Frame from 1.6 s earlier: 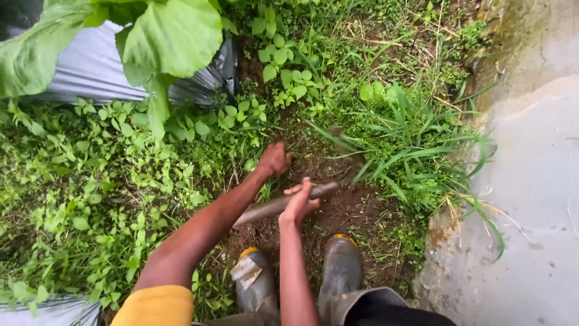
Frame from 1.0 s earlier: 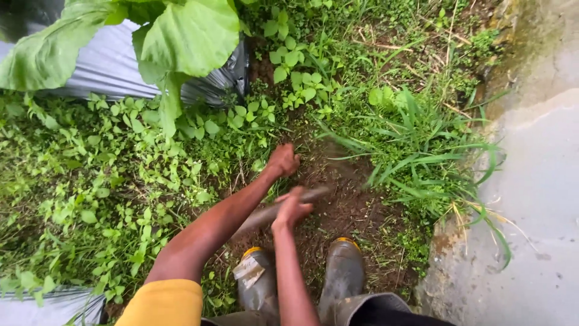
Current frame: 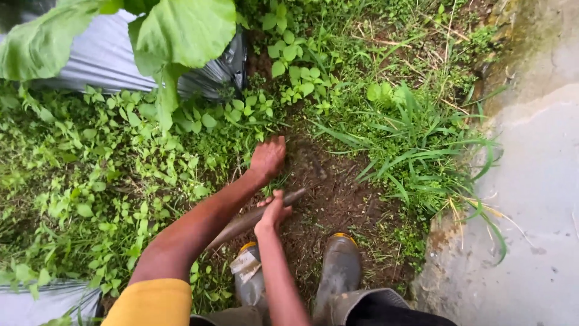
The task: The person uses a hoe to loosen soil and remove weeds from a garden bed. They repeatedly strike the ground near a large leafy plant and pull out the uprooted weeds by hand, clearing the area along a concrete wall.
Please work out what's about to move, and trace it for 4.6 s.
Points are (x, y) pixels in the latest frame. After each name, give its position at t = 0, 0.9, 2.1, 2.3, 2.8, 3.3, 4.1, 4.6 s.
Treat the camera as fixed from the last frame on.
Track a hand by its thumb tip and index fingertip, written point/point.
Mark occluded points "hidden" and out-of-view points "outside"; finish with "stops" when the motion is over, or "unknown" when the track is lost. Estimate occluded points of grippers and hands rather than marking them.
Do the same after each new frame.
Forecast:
small hoe with wooden handle: (284, 201) (296, 204) (310, 197) (291, 201) (299, 196) (291, 194) (283, 193) (276, 199)
left hand: (278, 155)/(279, 147) (296, 159)/(299, 157) (280, 172)/(280, 170) (268, 182)/(269, 181) (268, 167)/(273, 145) (266, 155)/(267, 155) (261, 157)/(263, 158) (256, 160)/(257, 164)
right hand: (274, 191)/(281, 198) (283, 195)/(291, 201) (304, 186)/(305, 191) (282, 191)/(284, 196) (292, 186)/(294, 192) (288, 181)/(290, 184) (272, 187)/(274, 192) (263, 194)/(267, 197)

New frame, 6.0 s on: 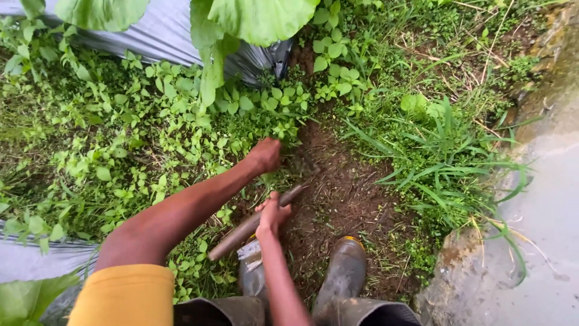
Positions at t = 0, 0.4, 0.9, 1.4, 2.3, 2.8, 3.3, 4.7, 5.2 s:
small hoe with wooden handle: (280, 201) (321, 204) (319, 203) (301, 182) (314, 184) (323, 164) (320, 177) stops
left hand: (277, 167)/(276, 163) (246, 171)/(247, 173) (299, 161)/(310, 146) (271, 147)/(273, 149) (270, 170)/(270, 173) (290, 130)/(295, 105) (284, 134)/(286, 134) (290, 137)/(291, 135) (282, 138)/(279, 132)
right hand: (273, 194)/(273, 196) (324, 190)/(327, 196) (319, 188)/(321, 192) (303, 169)/(305, 175) (305, 171)/(313, 177) (309, 157)/(310, 162) (304, 171)/(335, 159) outside (328, 171)/(341, 176)

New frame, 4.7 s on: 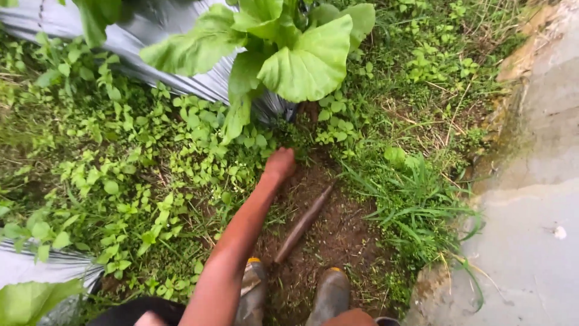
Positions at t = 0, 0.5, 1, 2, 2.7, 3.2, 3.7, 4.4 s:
small hoe with wooden handle: (317, 206) (317, 206) (327, 200) (316, 189) (321, 195) (321, 192) (313, 194) (334, 205)
left hand: (291, 170)/(291, 169) (287, 170)/(284, 165) (294, 159)/(287, 148) (298, 159)/(294, 156) (289, 165)/(286, 161) (294, 161)/(281, 157) (286, 164)/(282, 165) (306, 206)/(299, 204)
right hand: outside/(136, 297) (323, 203)/(333, 208) (313, 204)/(326, 201) (313, 177)/(311, 187) (321, 183)/(313, 191) (320, 181)/(314, 189) (311, 185)/(304, 193) (335, 190)/(331, 200)

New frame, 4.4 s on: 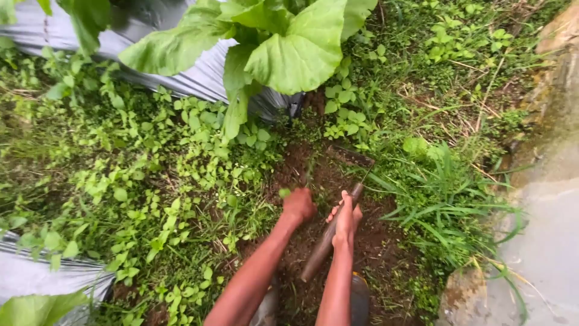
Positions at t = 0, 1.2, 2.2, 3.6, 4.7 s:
left hand: (316, 208)/(309, 206) (313, 181)/(315, 180) (312, 186)/(314, 183) (323, 182)/(321, 179) (307, 172)/(306, 172)

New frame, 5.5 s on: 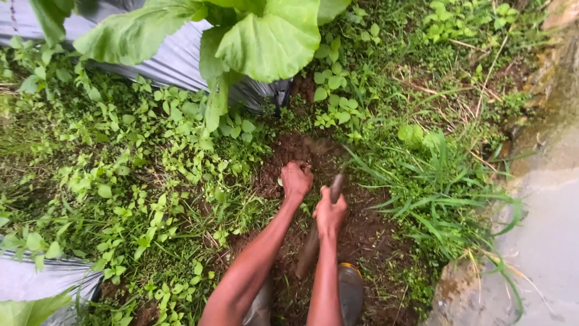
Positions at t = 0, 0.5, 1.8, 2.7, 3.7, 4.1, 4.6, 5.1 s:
small hoe with wooden handle: (332, 195) (357, 209) (287, 177) (267, 185) (283, 191) (275, 191) (265, 191) (261, 193)
left hand: (309, 172)/(310, 173) (319, 208)/(310, 195) (255, 142)/(261, 127) (250, 152)/(251, 157) (226, 177)/(231, 170) (209, 206)/(204, 208) (233, 171)/(227, 145) (245, 174)/(233, 156)
right hand: (324, 190)/(321, 197) (355, 188)/(352, 198) (280, 168)/(279, 179) (268, 174)/(264, 181) (284, 172)/(281, 183) (274, 171)/(274, 181) (260, 178)/(260, 188) (257, 179)/(257, 189)

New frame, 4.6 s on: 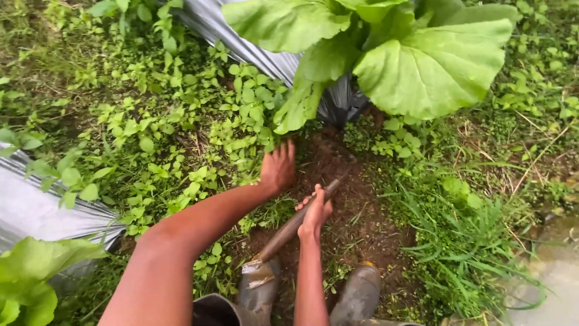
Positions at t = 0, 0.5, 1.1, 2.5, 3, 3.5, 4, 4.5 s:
small hoe with wooden handle: (318, 198) (314, 199) (296, 202) (321, 194) (316, 193) (349, 196) (327, 171) (322, 167)
left hand: (290, 168)/(291, 141) (300, 174)/(292, 153) (288, 164)/(286, 158) (280, 198)/(279, 188) (275, 162)/(275, 151) (319, 153)/(320, 151) (303, 133)/(306, 122) (299, 139)/(296, 129)
right hand: (318, 185)/(314, 194) (315, 185)/(311, 194) (298, 189)/(292, 198) (317, 177)/(315, 187) (310, 184)/(308, 191) (340, 184)/(338, 190) (319, 168)/(320, 170) (313, 171)/(318, 172)

